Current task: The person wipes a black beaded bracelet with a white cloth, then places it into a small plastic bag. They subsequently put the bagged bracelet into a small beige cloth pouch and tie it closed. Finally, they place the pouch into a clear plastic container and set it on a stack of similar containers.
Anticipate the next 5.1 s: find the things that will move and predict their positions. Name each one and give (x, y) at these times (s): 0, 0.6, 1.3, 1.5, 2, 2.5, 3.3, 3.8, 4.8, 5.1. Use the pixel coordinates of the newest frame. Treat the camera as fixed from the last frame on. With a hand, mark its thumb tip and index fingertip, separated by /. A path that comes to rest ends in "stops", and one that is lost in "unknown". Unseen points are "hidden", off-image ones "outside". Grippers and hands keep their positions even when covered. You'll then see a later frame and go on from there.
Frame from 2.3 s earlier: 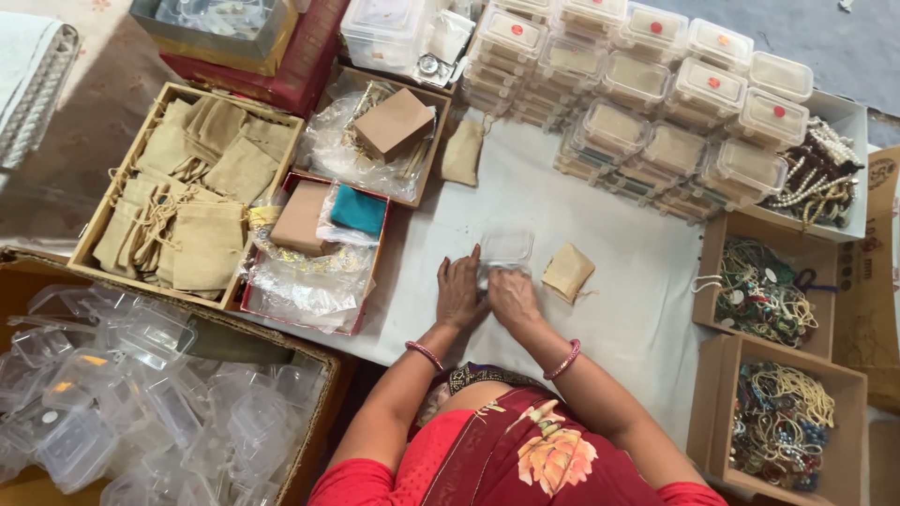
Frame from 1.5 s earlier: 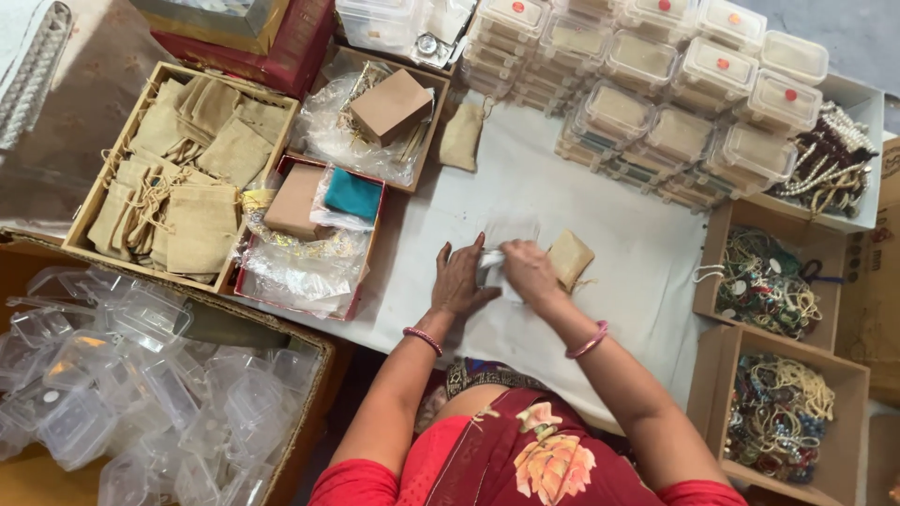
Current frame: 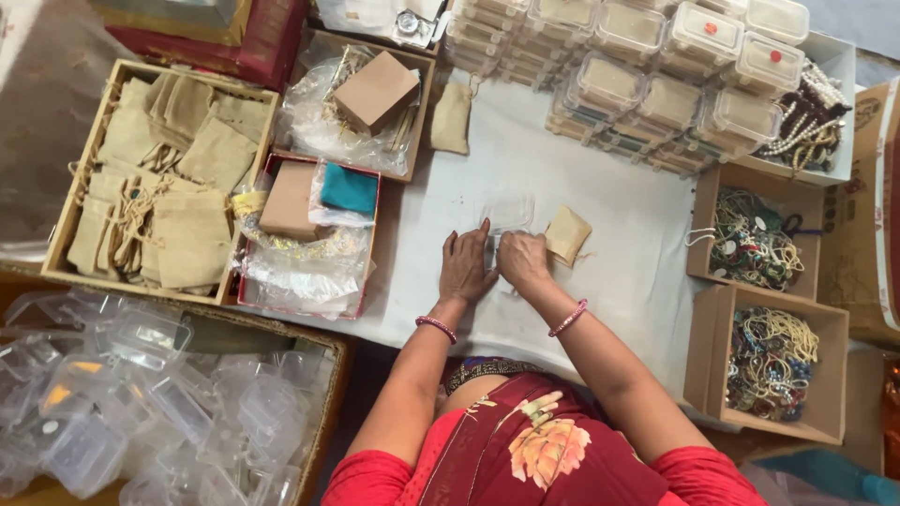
clear plastic container with hinged lid: (505, 229) (507, 231) (508, 228) (506, 229) (510, 232) (520, 236) (494, 246) (481, 265) (477, 238) (481, 233)
white wiping cloth: (495, 246) (504, 249) (511, 245) (508, 244) (494, 259) (581, 188) (510, 215) (475, 233) (482, 254) (494, 244)
left hand: (496, 272)/(484, 219) (494, 273)/(481, 218) (499, 275)/(490, 228) (499, 277)/(490, 231) (494, 278)/(490, 235) (489, 213)/(503, 227) (442, 217)/(474, 220) (448, 224)/(470, 222) (445, 219)/(463, 210) (448, 218)/(466, 212)
right hand: (506, 247)/(509, 246) (500, 271)/(485, 260) (505, 289)/(503, 244) (505, 278)/(514, 244) (489, 279)/(486, 251) (573, 188)/(571, 174) (483, 243)/(507, 201) (475, 258)/(474, 226) (480, 299)/(478, 261) (481, 281)/(489, 254)

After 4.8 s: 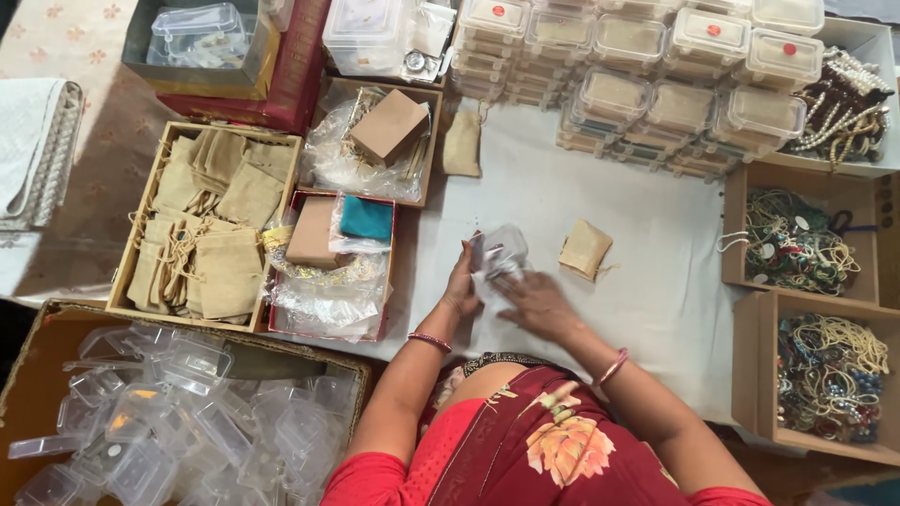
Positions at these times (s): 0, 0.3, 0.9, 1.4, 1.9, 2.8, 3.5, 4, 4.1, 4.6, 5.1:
clear plastic container with hinged lid: (496, 257) (501, 253) (493, 253) (502, 252) (502, 250) (504, 245) (510, 247) (514, 244) (513, 244) (512, 248) (500, 250)
white wiping cloth: (499, 273) (512, 263) (502, 265) (521, 273) (547, 245) (542, 254) (552, 253) (521, 273) (523, 273) (539, 248) (500, 234)
left hand: (462, 241)/(483, 232) (466, 240)/(486, 233) (478, 247)/(485, 239) (500, 235)/(501, 238) (502, 241)/(501, 240) (496, 248)/(503, 239) (501, 249)/(508, 251) (502, 252)/(506, 254) (503, 254)/(507, 255) (504, 252)/(510, 251) (479, 240)/(505, 242)
right hand: (498, 317)/(496, 280) (500, 299)/(507, 273) (514, 294)/(497, 279) (541, 306)/(514, 294) (551, 281)/(535, 262) (546, 281)/(531, 268) (560, 280)/(543, 278) (532, 299)/(510, 289) (539, 302)/(517, 297) (536, 273)/(532, 259) (492, 285)/(494, 252)

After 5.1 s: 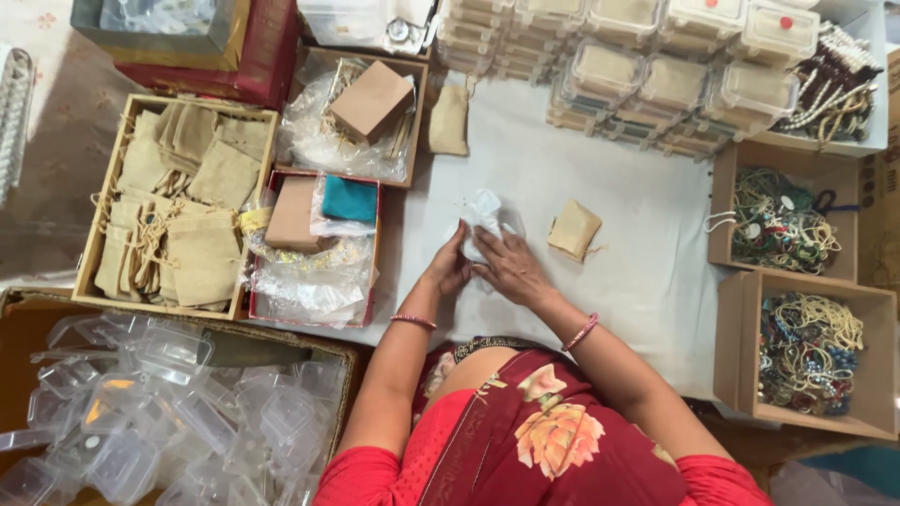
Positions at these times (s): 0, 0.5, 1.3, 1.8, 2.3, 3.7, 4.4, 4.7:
clear plastic container with hinged lid: (485, 236) (516, 213) (528, 260) (528, 260) (528, 260) (528, 260) (528, 260) (534, 252)
white wiping cloth: (482, 216) (613, 187) (614, 195) stops
small beige drawstring pouch: (574, 231) (574, 231) (533, 237) (497, 237) (519, 248) (527, 263) stops
left hand: (461, 223)/(487, 224) (502, 228)/(503, 210) (530, 239)/(528, 224) (491, 255)/(491, 249) (504, 255)/(502, 248) (521, 274)/(521, 254) (509, 280)/(512, 268) (509, 281)/(507, 272)
right hand: (474, 269)/(476, 236) (582, 230)/(604, 194) (547, 225)/(539, 218) (517, 267)/(517, 245) (541, 254)/(540, 244) (542, 263)/(538, 255) (556, 272)/(533, 260) (548, 278)/(532, 260)

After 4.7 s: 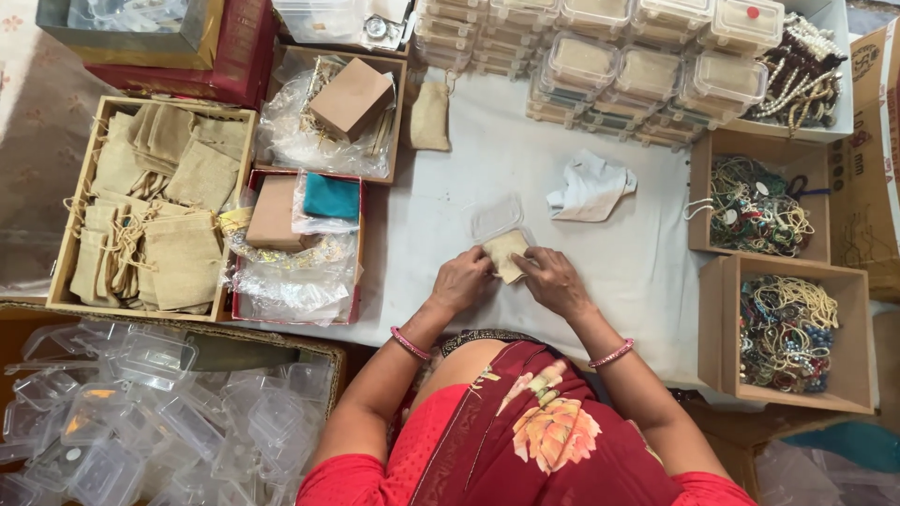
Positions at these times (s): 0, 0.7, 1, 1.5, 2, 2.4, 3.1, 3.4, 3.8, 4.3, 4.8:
clear plastic container with hinged lid: (503, 235) (506, 231) (511, 233) (509, 235) (508, 234) (505, 236) (512, 239) (512, 243) (508, 248) (506, 264) (507, 265)
left hand: (492, 277)/(490, 268) (507, 275)/(498, 271) (503, 279)/(494, 271) (500, 249)/(499, 243) (498, 254)/(497, 247) (504, 265)/(497, 255) (499, 260)/(491, 257) (500, 258)/(493, 255) (498, 255)/(467, 209) (496, 295)/(494, 270) (497, 289)/(495, 267)
right hand: (530, 273)/(513, 256) (528, 277)/(513, 262) (521, 273)/(511, 265) (522, 253)/(523, 249) (515, 265)/(515, 249) (516, 265)/(513, 249) (513, 258)/(517, 252) (511, 257)/(521, 255) (514, 255)/(541, 218) (520, 298)/(526, 271) (513, 281)/(522, 262)

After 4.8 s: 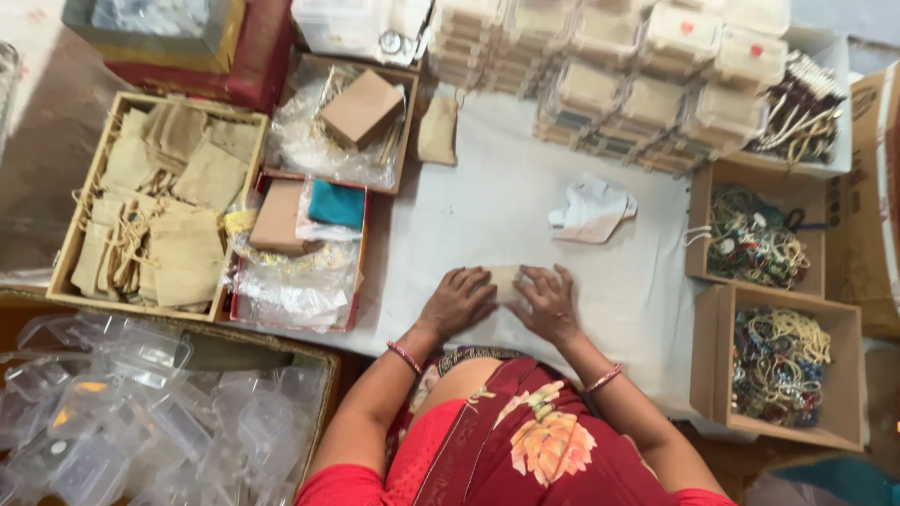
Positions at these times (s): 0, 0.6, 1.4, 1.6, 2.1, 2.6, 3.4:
clear plastic container with hinged lid: (505, 284) (577, 117) (627, 21) (645, 26) stops
small beige drawstring pouch: (505, 284) (577, 119) (627, 25) (644, 30) stops
left hand: (492, 307)/(492, 285) (472, 286)/(457, 260) (475, 279)/(465, 259) (475, 281)/(465, 261) (492, 265)/(481, 244) (545, 255)/(545, 238) (564, 259)/(565, 241)
right hand: (508, 300)/(518, 281) (569, 140)/(590, 93) (614, 45)/(634, 7) (608, 59)/(633, 28) (584, 280)/(598, 258) (717, 348)/(722, 344) (713, 353)/(715, 357)

